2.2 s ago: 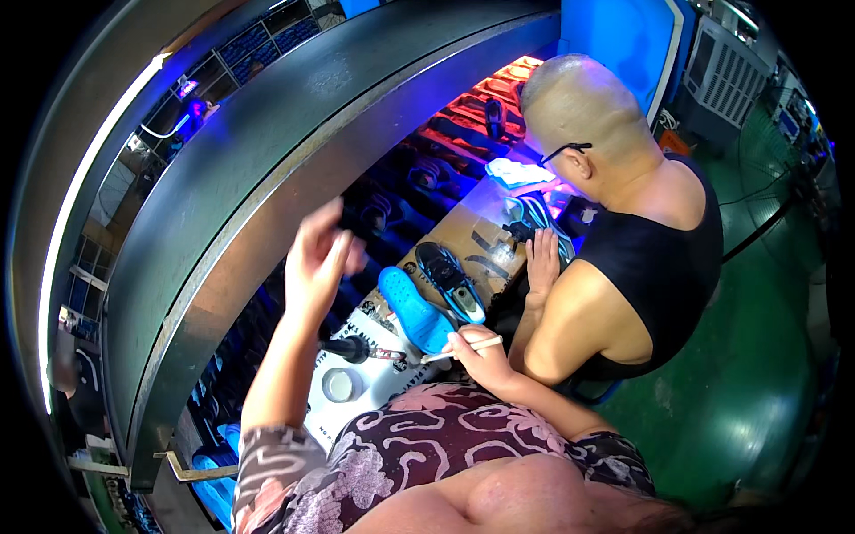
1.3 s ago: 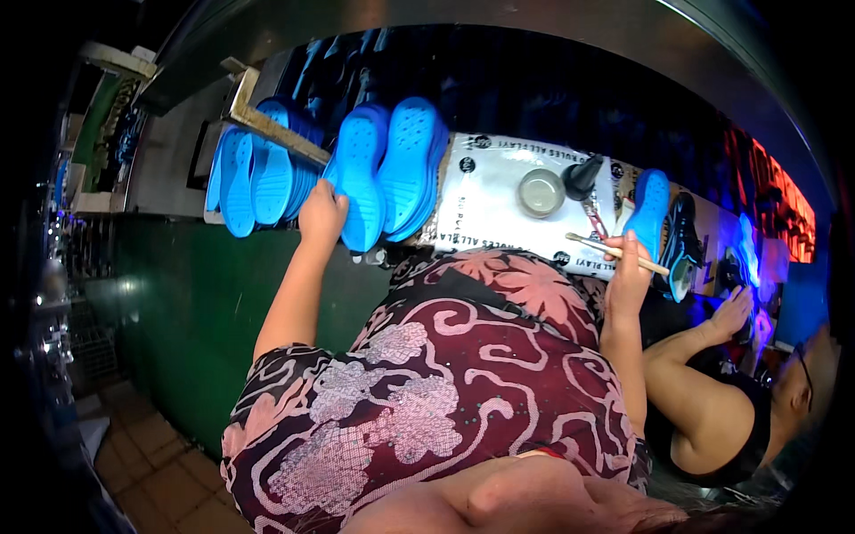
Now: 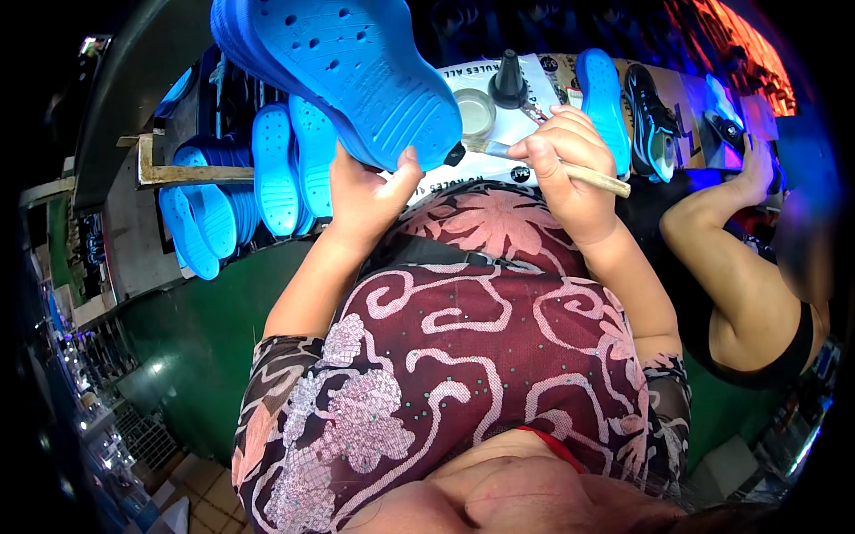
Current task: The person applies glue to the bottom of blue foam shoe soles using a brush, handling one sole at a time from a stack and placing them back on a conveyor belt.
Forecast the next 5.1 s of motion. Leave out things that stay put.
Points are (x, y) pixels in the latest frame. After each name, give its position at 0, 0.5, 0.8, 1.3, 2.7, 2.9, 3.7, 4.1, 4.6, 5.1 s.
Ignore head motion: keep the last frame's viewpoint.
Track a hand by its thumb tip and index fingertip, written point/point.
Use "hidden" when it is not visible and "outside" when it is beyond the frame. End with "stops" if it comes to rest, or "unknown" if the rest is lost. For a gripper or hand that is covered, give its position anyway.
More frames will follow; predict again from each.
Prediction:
wooden-handled glue brush: (548, 164) (525, 180) (540, 177) (546, 175) (649, 211) (635, 201) (577, 141) (495, 113) (526, 108) (521, 155)
blue foam shoe sole: (315, 158) (315, 158) (315, 158) (315, 158) (315, 158) (315, 158) (306, 147) (305, 151) (285, 138) (307, 64)
right hand: (519, 145)/(524, 157) (496, 161)/(506, 166) (513, 157)/(518, 168) (529, 155)/(526, 170) (652, 191)/(634, 199) (638, 180)/(618, 187) (572, 115)/(556, 131) (477, 104)/(482, 108) (513, 89)/(507, 102) (503, 133)/(498, 148)

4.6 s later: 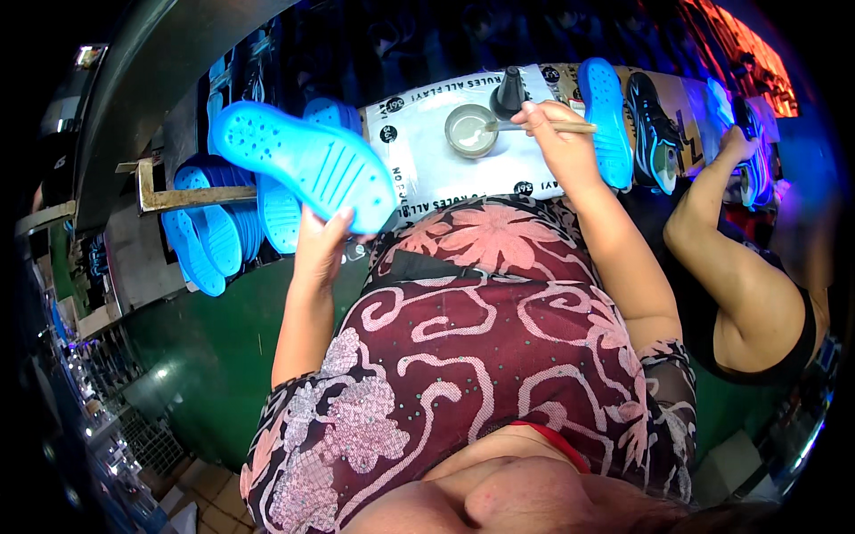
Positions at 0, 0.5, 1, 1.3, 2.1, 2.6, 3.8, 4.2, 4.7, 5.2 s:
wooden-handled glue brush: (537, 127) (538, 183) (549, 182) (529, 186) (530, 197) (538, 199) (558, 199) (622, 196) (666, 230) (645, 220)
blue foam shoe sole: (305, 163) (338, 110) (341, 121) (345, 122) (345, 136) (343, 149) (375, 139) (361, 19) hidden hidden
left hand: (346, 207)/(334, 176) (417, 157)/(375, 116) (420, 159)/(372, 118) (421, 161)/(378, 119) (426, 164)/(379, 120) (429, 163)/(381, 119) (428, 166)/(383, 118) (368, 153)/(315, 85) unknown
right hand: (525, 108)/(518, 120) (522, 163)/(515, 175) (528, 158)/(524, 174) (505, 167)/(509, 178) (501, 183)/(509, 188) (529, 178)/(515, 188) (534, 174)/(535, 188) (614, 166)/(595, 182) (664, 206)/(648, 221) (641, 195)/(628, 204)

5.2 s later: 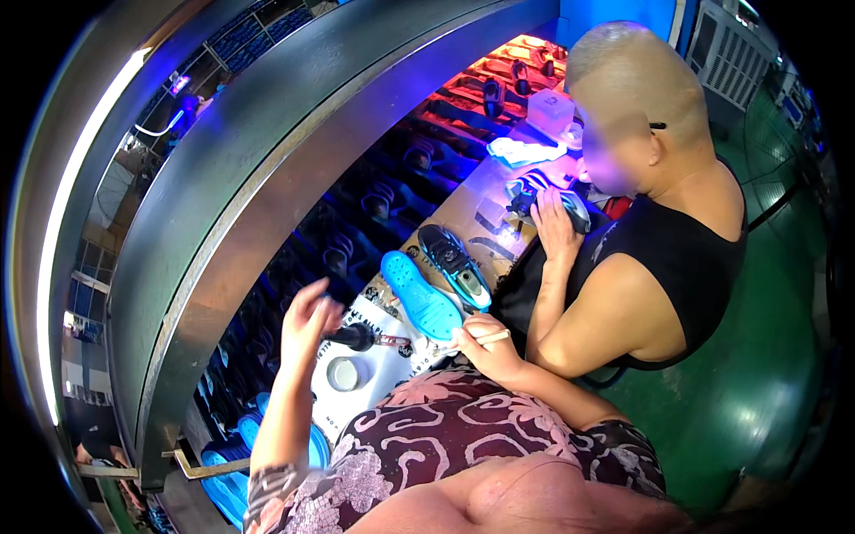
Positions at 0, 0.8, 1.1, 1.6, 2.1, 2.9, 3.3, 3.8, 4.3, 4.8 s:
wooden-handled glue brush: (476, 342) (429, 333) (378, 343) (376, 340) (381, 341) (376, 389) (379, 388) (376, 395) (380, 391) (390, 383)
blue foam shoe sole: hidden (282, 444) (287, 450) (271, 451) (270, 391) (268, 381) (267, 386) (270, 385) (276, 383) (274, 377)
left hand: (327, 301)/(323, 283) (291, 468)/(265, 469) (293, 479)/(296, 478) (294, 473)/(286, 463) (318, 418)/(301, 409) (327, 413)/(298, 404) (327, 416)/(299, 408) (331, 415)/(305, 409) (332, 413)/(303, 406) (328, 411)/(300, 402)
right hand: (455, 333)/(458, 343) (414, 320)/(415, 334) (363, 348)/(369, 347) (356, 343)/(364, 343) (363, 329)/(369, 344) (353, 388)/(367, 390) (356, 390)/(369, 388) (351, 399)/(366, 395) (354, 392)/(371, 394) (362, 382)/(379, 384)

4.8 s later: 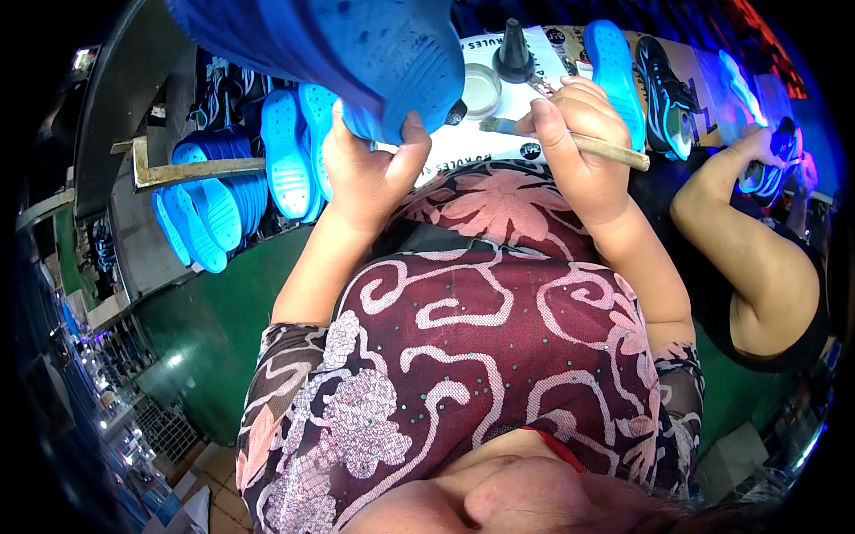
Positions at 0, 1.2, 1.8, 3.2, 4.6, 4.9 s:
wooden-handled glue brush: (564, 139) (623, 138) (646, 164) (560, 120) (544, 139) (539, 134)
blue foam shoe sole: (345, 43) (372, 41) (645, 83) hidden hidden hidden
blue foam shoe sole: (319, 139) (319, 139) (319, 139) (319, 139) (338, 48) (340, 48)
left hand: (415, 118)/(383, 80) (349, 76)/(378, 73) (556, 160)/(592, 76) (306, 177)/(293, 168) (422, 123)/(395, 86) (424, 126)/(399, 88)
right hand: (528, 105)/(537, 127) (634, 110)/(608, 125) (633, 135)/(613, 149) (554, 94)/(534, 110) (512, 113)/(516, 133) (507, 109)/(516, 126)

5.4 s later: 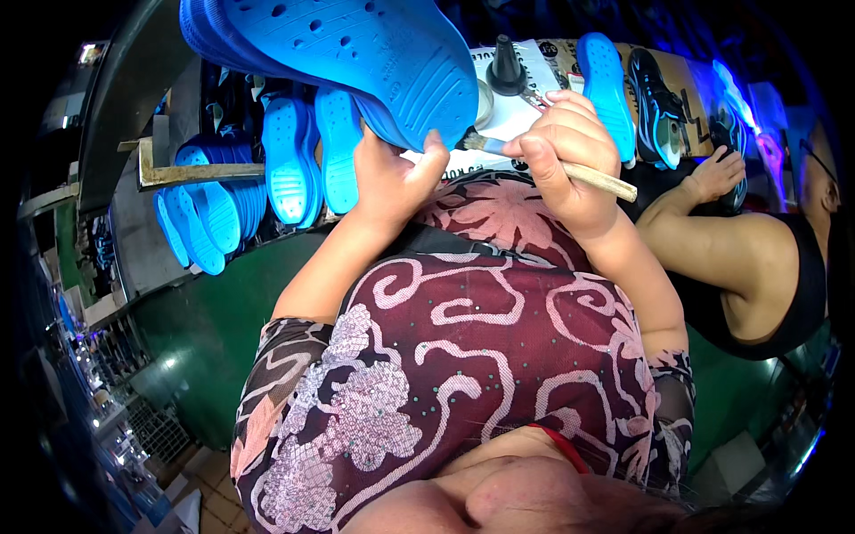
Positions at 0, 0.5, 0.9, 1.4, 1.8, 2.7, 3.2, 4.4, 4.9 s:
wooden-handled glue brush: (549, 163) (553, 164) (564, 164) (642, 181) (659, 203) (599, 129) (490, 99) (524, 151) (537, 144)
blue foam shoe sole: (347, 51) (349, 56) (361, 56) outside hidden hidden hidden hidden hidden
blue foam shoe sole: (285, 160) (285, 160) (285, 160) hidden hidden (284, 161) (293, 169) (342, 61) (352, 66)
left hand: (436, 138)/(407, 97) (441, 135)/(413, 98) (444, 136)/(420, 100) (401, 105)/(364, 35) unknown
right hand: (513, 144)/(525, 153) (529, 140)/(523, 153) (538, 137)/(536, 154) (643, 152)/(615, 165) (662, 175)/(645, 187) (592, 100)/(573, 117) (470, 96)/(478, 96) (497, 130)/(502, 144) (509, 119)/(514, 137)

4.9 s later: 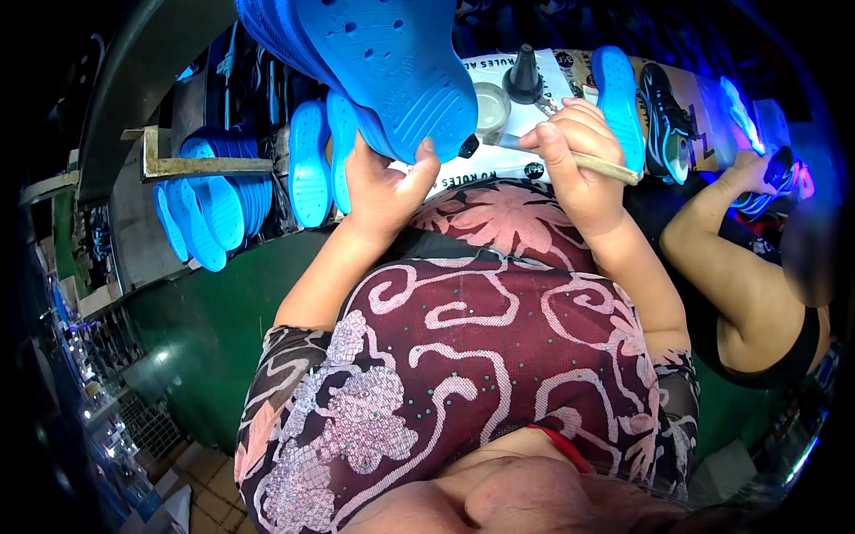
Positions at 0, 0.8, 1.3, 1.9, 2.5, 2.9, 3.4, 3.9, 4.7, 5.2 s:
wooden-handled glue brush: (558, 154) (554, 174) (569, 175) (679, 205) (647, 195) (623, 156) (606, 156) (591, 151) (563, 168) (563, 170)
blue foam shoe sole: (374, 64) (385, 68) (384, 64) (600, 70) hidden hidden hidden hidden hidden hidden
blue foam shoe sole: (343, 150) (343, 150) (343, 150) (343, 150) (343, 150) (343, 150) (346, 144) (346, 90) (409, 46) (396, 54)
left hand: (430, 143)/(400, 109) (438, 140)/(408, 102) (444, 140)/(421, 107) (596, 153)/(597, 102) outside (329, 185)/(314, 167) (335, 185)/(339, 183) (412, 151)/(390, 125) (456, 144)/(435, 109) (458, 140)/(434, 103)
right hand: (534, 128)/(535, 146) (521, 152)/(529, 165) (541, 148)/(544, 166) (675, 171)/(653, 181) (649, 168)/(628, 178) (610, 130)/(587, 144) (615, 128)/(594, 146) (579, 119)/(563, 141) (533, 148)/(540, 157) (541, 151)/(548, 159)

